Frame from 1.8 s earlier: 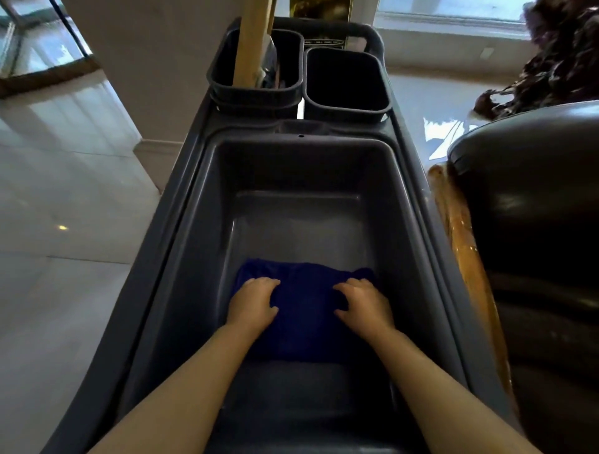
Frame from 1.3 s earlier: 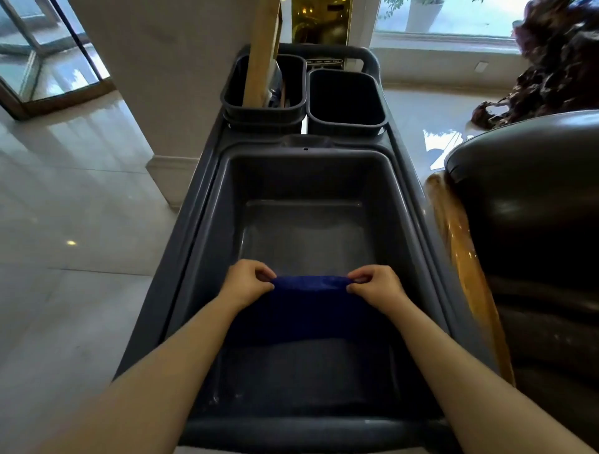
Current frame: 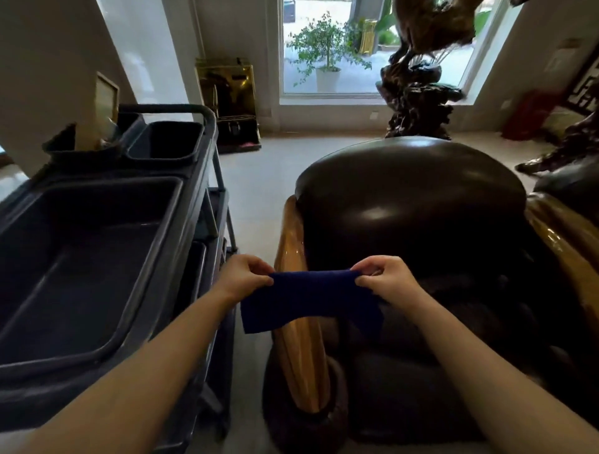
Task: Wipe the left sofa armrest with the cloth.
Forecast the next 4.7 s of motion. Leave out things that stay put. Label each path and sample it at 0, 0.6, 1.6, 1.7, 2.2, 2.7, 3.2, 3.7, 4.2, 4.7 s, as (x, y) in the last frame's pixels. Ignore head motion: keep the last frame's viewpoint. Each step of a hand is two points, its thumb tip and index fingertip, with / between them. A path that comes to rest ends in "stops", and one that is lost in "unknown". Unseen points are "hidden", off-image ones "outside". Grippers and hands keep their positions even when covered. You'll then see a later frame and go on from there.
blue cloth: (313, 295) (302, 288) (297, 264) (295, 261) (293, 243) (293, 229) (292, 222) (292, 221) (292, 224) (293, 241)
left hand: (271, 282)/(276, 275) (274, 289)/(277, 283) (294, 259)/(281, 246) (293, 259)/(281, 246) (291, 243)/(285, 229) (287, 234)/(283, 218) (286, 229)/(287, 217) (289, 225)/(287, 213) (289, 230)/(290, 218) (287, 238)/(289, 237)
right hand: (354, 282)/(349, 273) (331, 283)/(328, 276) (301, 255)/(319, 255) (298, 253)/(317, 250) (294, 239)/(306, 227) (300, 233)/(301, 218) (294, 229)/(296, 214) (294, 228)/(296, 214) (297, 231)/(296, 219) (298, 240)/(295, 237)

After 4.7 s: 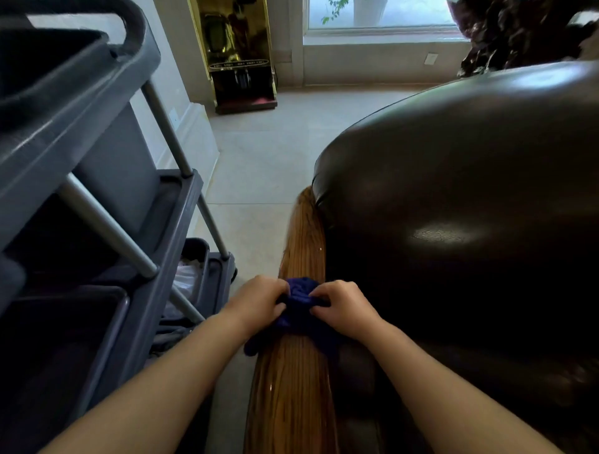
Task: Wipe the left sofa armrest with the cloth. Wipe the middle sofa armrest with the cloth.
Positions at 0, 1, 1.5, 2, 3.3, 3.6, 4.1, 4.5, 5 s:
blue cloth: (298, 309) hidden hidden hidden outside outside outside outside outside

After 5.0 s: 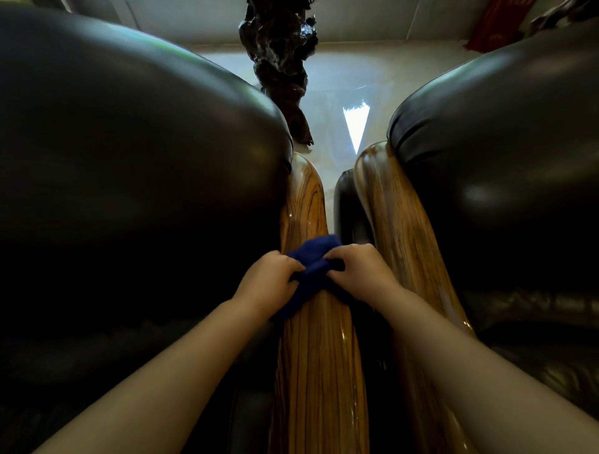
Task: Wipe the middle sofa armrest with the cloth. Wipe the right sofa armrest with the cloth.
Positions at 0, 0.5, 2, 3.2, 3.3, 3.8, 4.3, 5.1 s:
blue cloth: (313, 270) (432, 255) outside (452, 345) (457, 343) (425, 275) (419, 259) (504, 311)
left hand: (301, 275)/(309, 264) (395, 235)/(418, 222) outside/(471, 430) (439, 321)/(425, 284) (443, 326)/(429, 285) (426, 277)/(421, 243) (414, 262)/(407, 225) (478, 297)/(483, 280)
right hand: (326, 270)/(318, 257) (471, 247)/(452, 231) outside/(526, 413) (452, 312)/(471, 277) (462, 323)/(479, 287) (426, 272)/(427, 241) (428, 267)/(430, 226) (532, 296)/(532, 284)

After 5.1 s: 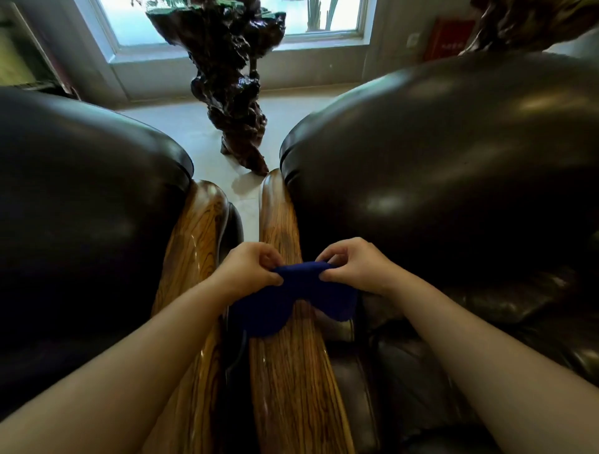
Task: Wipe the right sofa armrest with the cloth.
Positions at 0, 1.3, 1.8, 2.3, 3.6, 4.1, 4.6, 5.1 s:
blue cloth: (298, 288) hidden hidden outside outside outside outside outside

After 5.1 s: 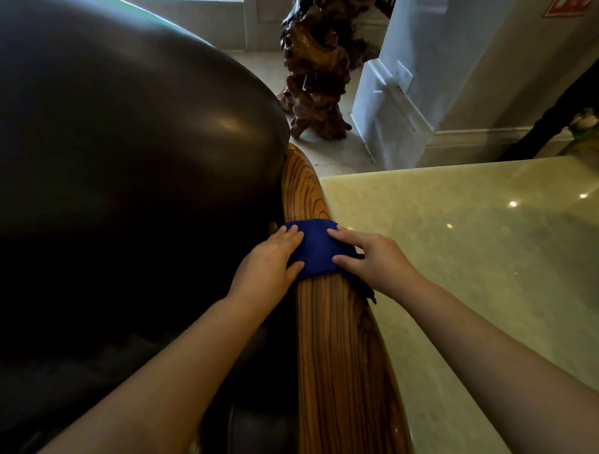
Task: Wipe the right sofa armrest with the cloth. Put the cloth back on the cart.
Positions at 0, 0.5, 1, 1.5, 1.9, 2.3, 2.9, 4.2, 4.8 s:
blue cloth: (316, 248) (315, 217) (317, 250) (276, 310) hidden hidden hidden hidden hidden
left hand: (301, 257)/(302, 219) (298, 218)/(300, 192) (295, 244)/(296, 229) unknown
right hand: (332, 258)/(327, 225) (324, 223)/(323, 198) (339, 242)/(337, 233) unknown

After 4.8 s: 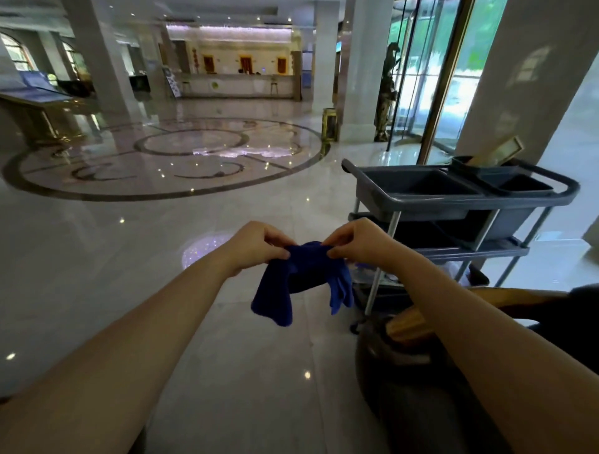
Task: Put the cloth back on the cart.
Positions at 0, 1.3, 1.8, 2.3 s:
blue cloth: (302, 271) (374, 145) (397, 151) (408, 174)
left hand: (287, 255)/(299, 245) (371, 139)/(373, 136) (396, 144)/(401, 145) (408, 169)/(411, 170)
right hand: (329, 254)/(322, 249) (387, 141)/(386, 140) (408, 150)/(407, 147) (417, 175)/(417, 175)

